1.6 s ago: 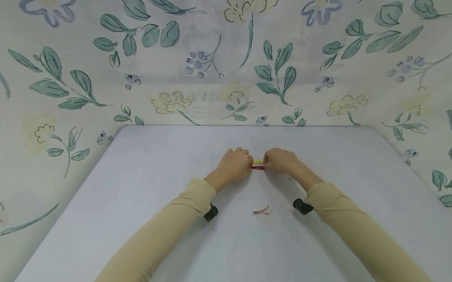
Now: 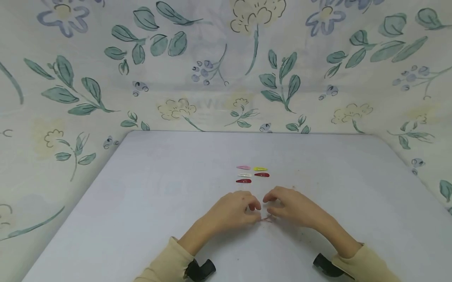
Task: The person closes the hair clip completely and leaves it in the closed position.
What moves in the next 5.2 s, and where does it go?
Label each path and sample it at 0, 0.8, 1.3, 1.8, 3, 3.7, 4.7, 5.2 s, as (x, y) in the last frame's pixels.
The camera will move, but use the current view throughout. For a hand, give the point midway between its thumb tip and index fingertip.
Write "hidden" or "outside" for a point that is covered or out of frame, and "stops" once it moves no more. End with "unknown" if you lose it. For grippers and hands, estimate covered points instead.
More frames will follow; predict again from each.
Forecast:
orange snap hair clip: (265, 219) (263, 219) (263, 218) (262, 215) (260, 195) stops
left hand: (246, 212) (242, 218) (243, 218) (245, 216) (242, 196) (242, 196) (242, 195) (243, 192)
right hand: (255, 205) (256, 218) (255, 215) (254, 215) (254, 198) stops

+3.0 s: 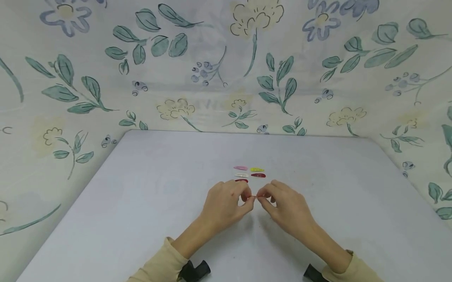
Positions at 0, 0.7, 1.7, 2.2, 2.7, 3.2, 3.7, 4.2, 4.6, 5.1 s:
orange snap hair clip: (255, 197) (255, 198) (254, 196) (254, 195) (255, 195) (256, 195) (255, 186) (256, 170) (257, 173) (258, 177)
left hand: (237, 197) (237, 197) (237, 196) (238, 193) (240, 194) (241, 195) (242, 186) (243, 169) (243, 172) (244, 177)
right hand: (248, 199) (247, 198) (246, 197) (245, 197) (246, 196) (246, 196) (247, 188) (245, 170) (247, 173) (249, 177)

